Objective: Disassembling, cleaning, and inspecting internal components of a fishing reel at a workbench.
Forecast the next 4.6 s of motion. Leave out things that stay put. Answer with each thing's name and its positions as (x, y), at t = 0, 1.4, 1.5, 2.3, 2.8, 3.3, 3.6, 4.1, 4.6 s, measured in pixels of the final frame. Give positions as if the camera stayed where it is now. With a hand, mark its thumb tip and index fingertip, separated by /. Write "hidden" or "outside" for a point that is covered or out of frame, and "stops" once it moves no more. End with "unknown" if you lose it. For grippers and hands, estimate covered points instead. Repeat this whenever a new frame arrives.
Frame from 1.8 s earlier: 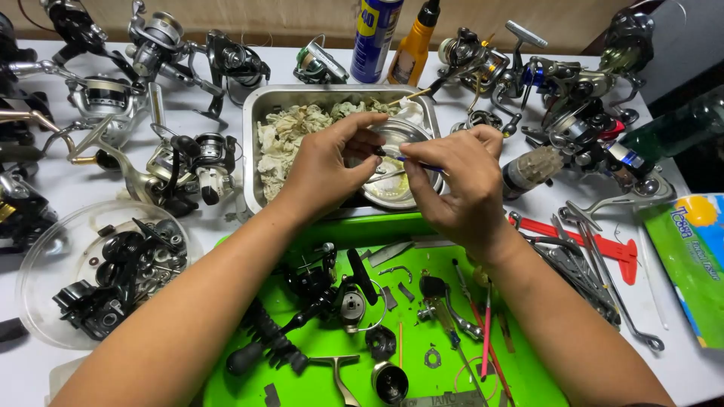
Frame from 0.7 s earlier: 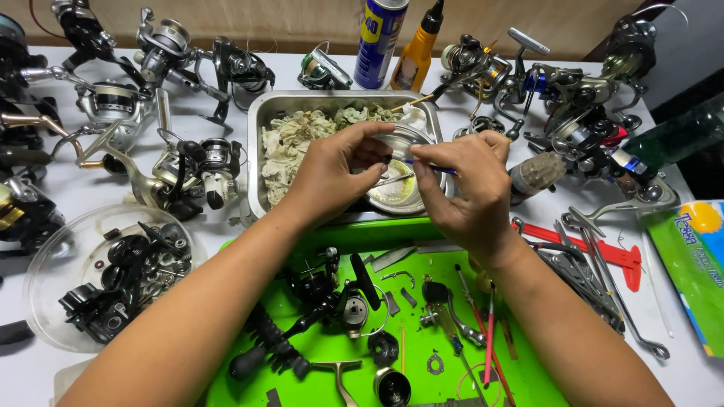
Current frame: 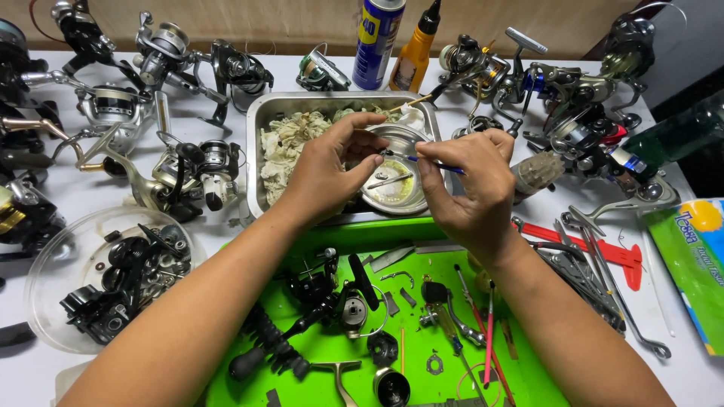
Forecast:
small blue brush: (432, 163) (441, 154) (436, 157) (398, 180) (377, 194) (377, 194) (377, 194) (377, 194) hidden
crumpled tissue scrap: hidden hidden hidden hidden (326, 133) (323, 144) (329, 155) (330, 153) (323, 147)
left hand: (380, 157)/(385, 113) (373, 155)/(376, 109) (372, 148)/(370, 103) (311, 58)/(286, 21) (309, 58)/outside (323, 156)/(299, 97) (324, 166)/(310, 101) (321, 160)/(324, 147) (317, 151)/(325, 136)
right hand: (421, 156)/(417, 150) (417, 147)/(413, 138) (421, 148)/(419, 137) (327, 187)/(326, 166) (324, 134)/(332, 142) (328, 153)/(326, 148) (329, 150)/(325, 149) (338, 148)/(338, 143) (333, 147)/(329, 139)

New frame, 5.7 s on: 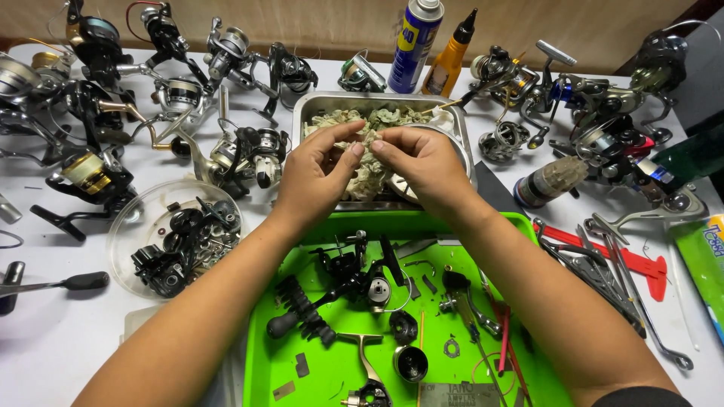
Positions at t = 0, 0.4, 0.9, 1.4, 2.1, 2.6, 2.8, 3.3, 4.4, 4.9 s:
crumpled tissue scrap: (368, 138) (372, 142) (367, 145) (364, 147) (351, 147) (356, 149) (353, 151) (353, 150) (360, 145) (355, 133)
left hand: (357, 143)/(361, 120) (372, 155)/(369, 129) (371, 160)/(367, 143) (365, 156)/(364, 145) (364, 154)/(353, 127) (363, 153)/(362, 137) (359, 157)/(361, 139) (360, 162)/(365, 134) (351, 142)/(349, 122) (340, 138)/(346, 127)

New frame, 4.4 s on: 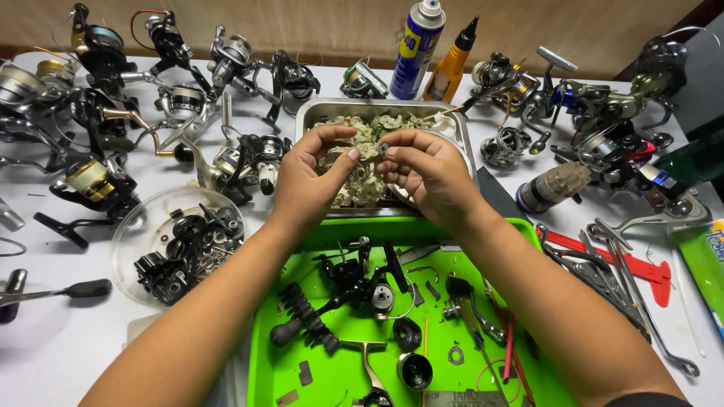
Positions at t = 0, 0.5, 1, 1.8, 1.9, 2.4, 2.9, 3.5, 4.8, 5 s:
small dark gear: (382, 149) (379, 151) (394, 134) (471, 159) (484, 199) (560, 283) (535, 288) (500, 314) (444, 361) (444, 361)
left hand: (353, 149)/(352, 129) (342, 145)/(348, 134) (364, 155)/(360, 115) (369, 149)/(381, 134) (378, 178)/(392, 165) (395, 323)/(406, 303) (385, 331)/(389, 322) (386, 348)/(386, 343) outside/(384, 380) outside/(377, 383)
right hand: (390, 152)/(384, 141) (385, 154)/(380, 135) (401, 138)/(392, 119) (482, 170)/(471, 146) (496, 211)/(482, 187) (572, 294)/(561, 267) (548, 302)/(535, 273) (501, 329)/(496, 300) (521, 328)/(519, 292) (585, 299)/(590, 282)

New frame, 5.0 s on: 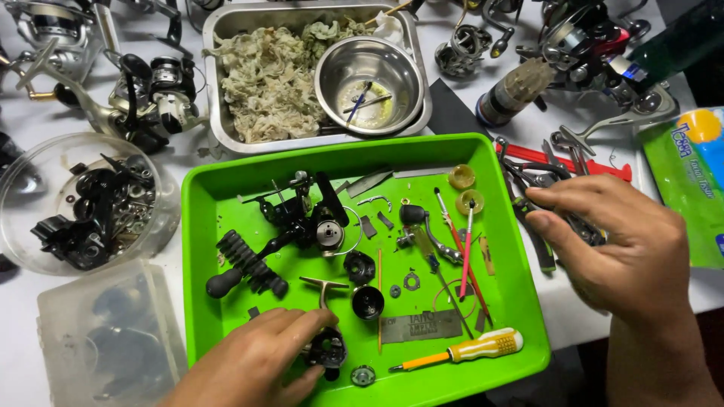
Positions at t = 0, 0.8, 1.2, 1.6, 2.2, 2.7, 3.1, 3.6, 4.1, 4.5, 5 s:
open reel body housing with metal foot: (327, 344) (411, 258) (398, 229) (404, 212) (395, 205) (394, 205) (396, 205) (399, 205) (398, 212) (397, 216) (405, 221)
pink-handled brush: (467, 252) (467, 252) (495, 249) (524, 195) (514, 198) (513, 198) (527, 196) (583, 209) (506, 213) (499, 211) (606, 197)
left hand: (320, 373)/(330, 320) (399, 285)/(413, 243) (386, 257)/(395, 219) (394, 238)/(395, 209) (385, 233)/(381, 203) (383, 233)/(379, 204) (384, 237)/(381, 200) (378, 231)/(382, 203) (378, 240)/(381, 215) (378, 238)/(381, 218) (377, 238)/(386, 215)
right hand: (530, 213)/(536, 195) (475, 242)/(465, 238) (492, 244)/(490, 230) (498, 200)/(501, 194) (489, 199)/(493, 196) (489, 202)/(491, 196) (499, 199)/(501, 195) (533, 212)/(544, 202) (458, 220)/(465, 208) (457, 217)/(462, 208) (580, 205)/(586, 189)

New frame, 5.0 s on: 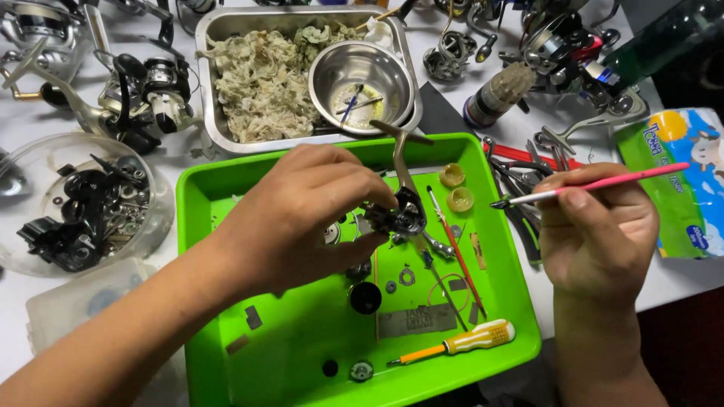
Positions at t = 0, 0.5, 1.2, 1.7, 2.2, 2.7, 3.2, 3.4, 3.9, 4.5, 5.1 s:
small dark gear: (390, 287) (390, 287) (390, 287) (403, 283) (422, 276) (361, 203) (364, 206) (363, 205) (363, 202) (363, 202) (355, 200)
open reel body housing with metal foot: (403, 213) (323, 342) (323, 340) (312, 341) stops
pink-handled brush: (590, 185) (561, 203) (547, 201) (546, 203) (573, 189) (495, 149) (461, 177) (461, 181) (460, 187) (461, 189) (620, 202)
left hand: (377, 229)/(387, 205) (304, 374)/(305, 350) (332, 366)/(332, 332) (396, 288)/(386, 286) (416, 280)/(427, 272) (360, 214)/(364, 178) (363, 221)/(358, 160) (363, 219)/(356, 158) (360, 218)/(356, 159) (360, 217)/(356, 160) (354, 215)/(343, 157)
right hand: (567, 195)/(571, 180) (549, 209)/(547, 196) (535, 206)/(534, 195) (538, 210)/(535, 199) (563, 197)/(563, 184) (478, 161)/(476, 147) (434, 189)/(438, 174) (430, 193)/(435, 183) (426, 199)/(431, 187) (422, 199)/(428, 189) (569, 192)/(580, 179)

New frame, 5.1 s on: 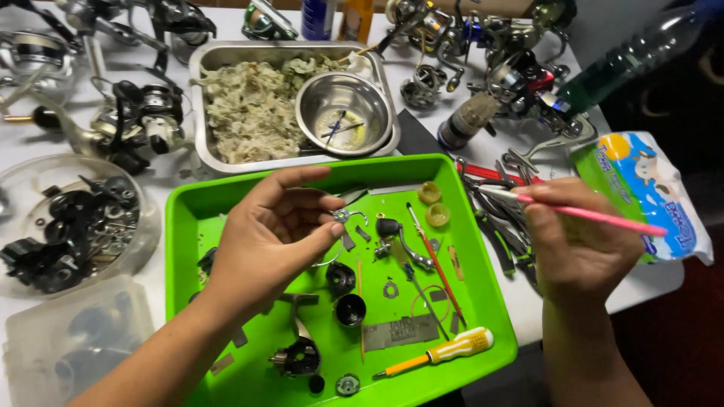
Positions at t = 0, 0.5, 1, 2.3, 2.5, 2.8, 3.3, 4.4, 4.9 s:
small dark gear: (340, 216) (338, 216) (363, 245) (432, 247) (437, 250) (448, 249) (398, 167) (338, 248) (341, 253)
open reel body housing with metal foot: (299, 355) (299, 355) (299, 355) (299, 355) (301, 353) (299, 356) (321, 234) (330, 247) (332, 251)
pink-handled brush: (571, 211) (457, 254) (435, 286) stops
left hand: (340, 230)/(329, 177) (338, 231)/(323, 174) (361, 257)/(355, 197) (290, 387)/(284, 348) (292, 397)/(295, 335) (290, 386)/(297, 341) (324, 262)/(323, 203) (332, 268)/(321, 245) (334, 270)/(320, 250)
right hand: (530, 204)/(538, 193) (460, 258)/(446, 243) (422, 255)/(412, 243) (448, 261)/(426, 238) (453, 266)/(429, 240) (462, 263)/(441, 236) (397, 182)/(391, 156) (341, 259)/(335, 243) (350, 267)/(339, 245)

